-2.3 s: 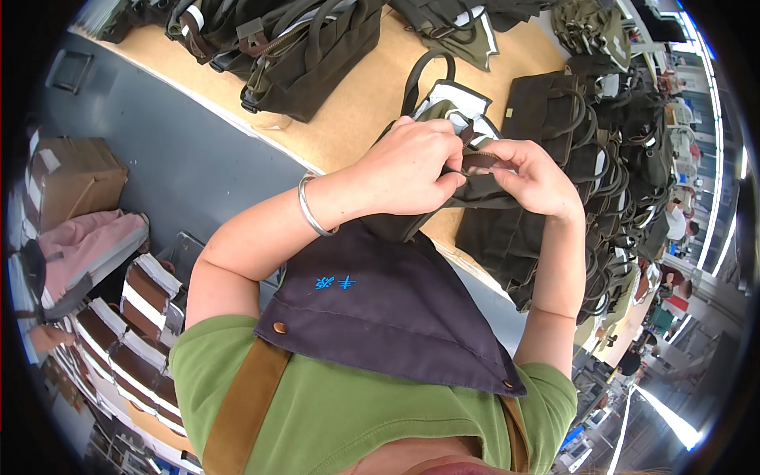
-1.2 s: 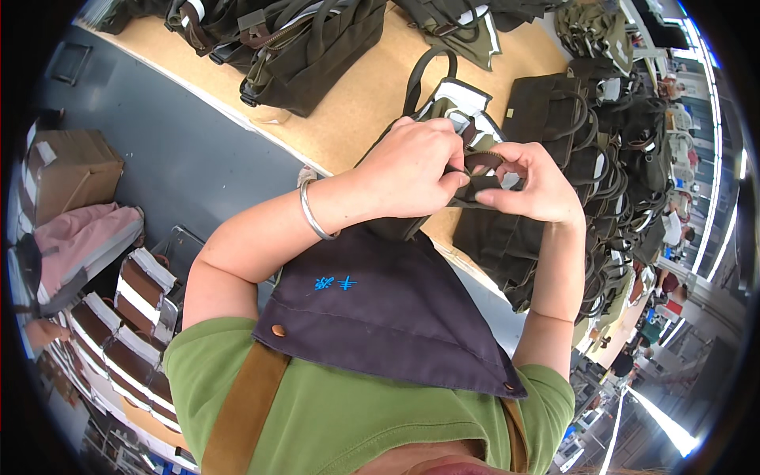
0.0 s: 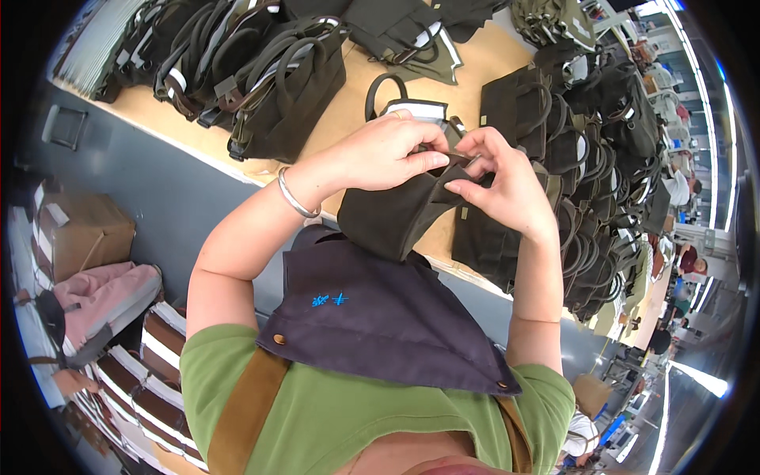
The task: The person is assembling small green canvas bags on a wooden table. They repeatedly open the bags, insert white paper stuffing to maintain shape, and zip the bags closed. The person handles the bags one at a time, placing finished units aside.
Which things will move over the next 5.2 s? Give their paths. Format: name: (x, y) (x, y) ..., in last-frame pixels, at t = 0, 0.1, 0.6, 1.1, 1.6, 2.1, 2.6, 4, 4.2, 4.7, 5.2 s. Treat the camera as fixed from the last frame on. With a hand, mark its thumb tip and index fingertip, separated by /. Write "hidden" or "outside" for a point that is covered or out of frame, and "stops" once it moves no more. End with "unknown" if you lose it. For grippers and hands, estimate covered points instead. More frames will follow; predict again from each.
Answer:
left hand: (440, 165)/(435, 154) (441, 166)/(435, 161) (451, 163)/(453, 158) (449, 162)/(451, 160) (451, 157)/(448, 147) (449, 196)/(448, 183) (450, 201)/(449, 189) (455, 212)/(442, 210) (451, 206)/(439, 205) (449, 204)/(440, 198) (448, 199)/(435, 193)
right hand: (454, 182)/(464, 156) (458, 182)/(474, 159) (465, 181)/(471, 173) (463, 176)/(472, 172) (463, 173)/(478, 156) (468, 182)/(479, 162) (468, 182)/(480, 161) (472, 189)/(464, 180) (468, 188)/(464, 185) (463, 180)/(466, 184) (463, 182)/(458, 175)

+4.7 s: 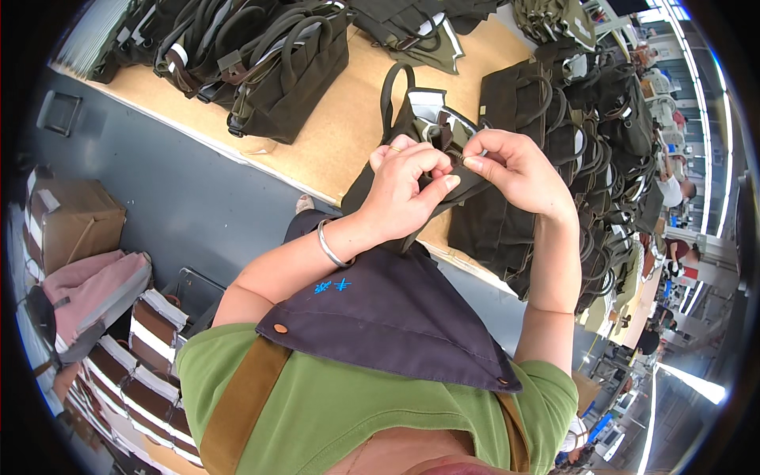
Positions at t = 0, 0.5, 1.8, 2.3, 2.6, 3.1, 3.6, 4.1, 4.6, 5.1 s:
dark green canvas bag with lining: (422, 166) (422, 163) (427, 160) (406, 140) (410, 139) (409, 135) (432, 180) stops
left hand: (452, 185)/(443, 178) (452, 179)/(439, 173) (365, 130)/(390, 124) (414, 165)/(413, 150) (408, 156)/(416, 143) (397, 187)/(398, 181) (422, 166)/(425, 147) stops
right hand: (468, 161)/(470, 164) (468, 163)/(462, 155) (477, 205)/(480, 191) (474, 189)/(466, 183) (425, 185)/(428, 174) (410, 174)/(408, 171) (448, 173)/(443, 168) (451, 173)/(446, 170) (452, 176)/(445, 172) (436, 184)/(436, 183)

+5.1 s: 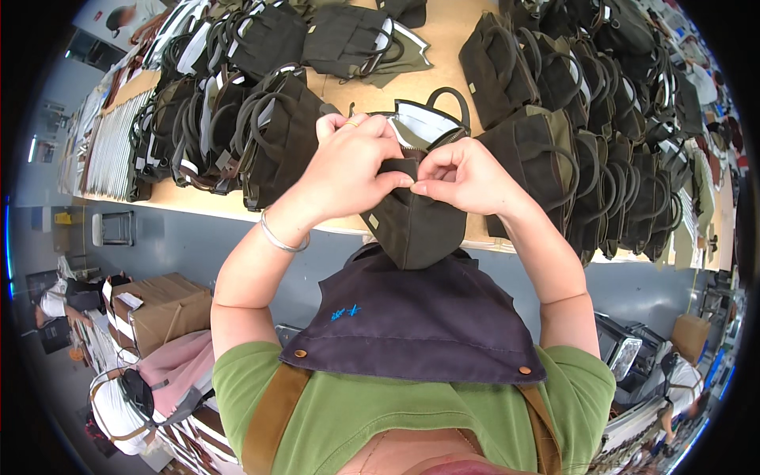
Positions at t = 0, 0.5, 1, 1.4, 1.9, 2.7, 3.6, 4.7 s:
dark green canvas bag with lining: (417, 188) (414, 185) (411, 184) (408, 186) (411, 191) (413, 192) (410, 194) (416, 171)
left hand: (397, 180)/(387, 163) (396, 167)/(387, 161) (402, 164)/(390, 160) (401, 167)/(388, 164) (402, 169)/(391, 165) (395, 176)/(392, 165) (402, 194)/(406, 180) (408, 221)/(414, 212)
right hand: (417, 190)/(418, 189) (421, 158)/(413, 156) (420, 157)/(412, 160) (418, 156)/(414, 166) (418, 157)/(418, 169) (434, 201)/(439, 174) (443, 181)/(437, 179) (450, 213)/(436, 204)

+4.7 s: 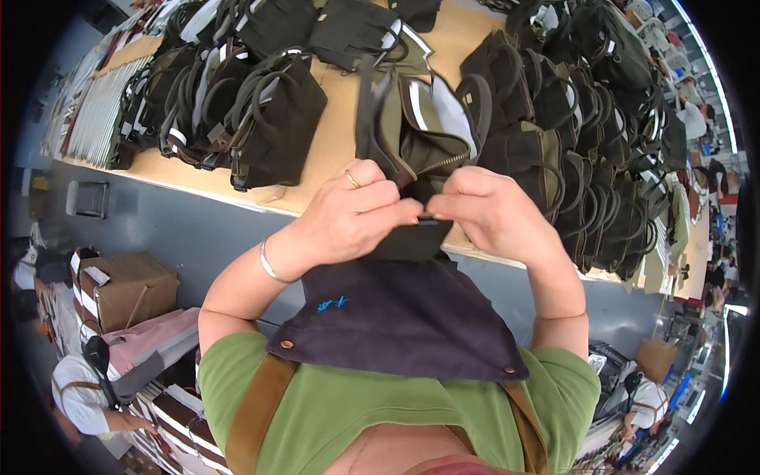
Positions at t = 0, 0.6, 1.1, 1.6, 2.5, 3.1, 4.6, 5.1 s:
dark green canvas bag with lining: (418, 166) (399, 153) (379, 148) (391, 151) (386, 152) (381, 176) stops
left hand: (403, 214)/(411, 206) (406, 203)/(407, 175) (342, 135)/(346, 129) (378, 190)/(390, 187) (392, 220)/(392, 210) (395, 183)/(388, 175) (395, 178)/(383, 175) (396, 177)/(383, 177)
right hand: (445, 210)/(433, 200) (418, 164)/(433, 135) (466, 149)/(465, 156) (428, 183)/(411, 178) (397, 170)/(394, 168) (413, 144)/(403, 146) (410, 159)/(401, 163) (410, 160)/(404, 166)

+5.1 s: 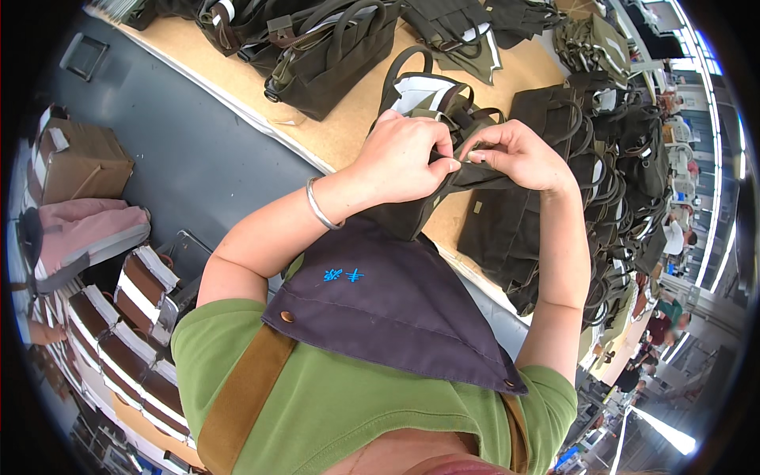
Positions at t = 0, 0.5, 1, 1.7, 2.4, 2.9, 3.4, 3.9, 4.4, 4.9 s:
dark green canvas bag with lining: (430, 160) (429, 158) (426, 157) (431, 145) (435, 142) (435, 139) (437, 140) (435, 141) (433, 145) (434, 148)
left hand: (452, 166)/(439, 160) (453, 167)/(446, 151) (446, 170)/(443, 159) (466, 154)/(455, 149) (471, 153)/(457, 150) (474, 152)/(458, 149) (475, 153)/(459, 151) (459, 154)/(456, 131) (471, 172)/(466, 157) (473, 167)/(466, 156)
right hand: (471, 158)/(461, 159) (469, 158)/(461, 160) (466, 159)/(459, 159) (483, 143)/(472, 134) (486, 146)/(478, 140) (489, 146)/(481, 140) stops

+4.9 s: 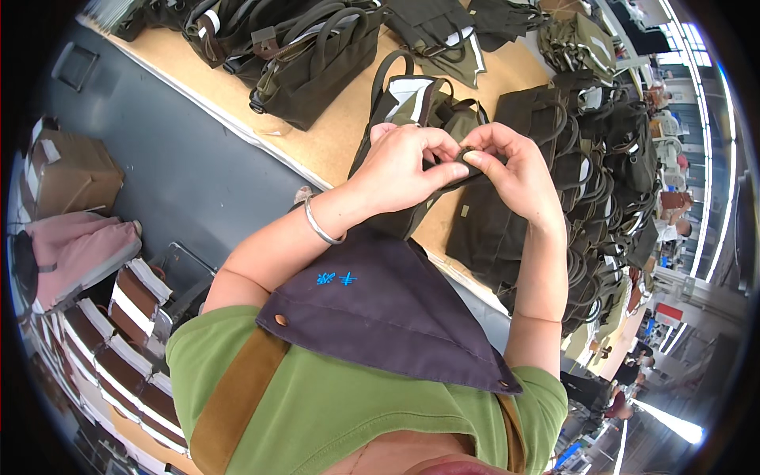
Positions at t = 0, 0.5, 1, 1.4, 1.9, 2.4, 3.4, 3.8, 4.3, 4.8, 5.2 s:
dark green canvas bag with lining: (418, 154) (417, 156) (443, 144) (436, 150) (435, 150) (440, 153) (460, 185) (459, 184) (456, 180) (449, 177) (445, 175)
left hand: (457, 172)/(450, 162) (453, 163)/(442, 156) (388, 150)/(391, 154) (429, 162)/(446, 159) (428, 158)/(450, 145) (421, 215)/(429, 203) (443, 177)/(443, 154) (440, 178)/(441, 156) (442, 166)/(442, 153) (455, 160)/(450, 151) (460, 161)/(449, 151)
right hand: (469, 155)/(467, 148) (464, 160)/(462, 149) (488, 197)/(489, 194) (482, 201)/(483, 193) (446, 188)/(459, 173) (443, 192)/(441, 187) (467, 184)/(458, 176) (467, 187)/(458, 180) (452, 189)/(457, 193) (467, 176)/(461, 172) (465, 174)/(460, 170)

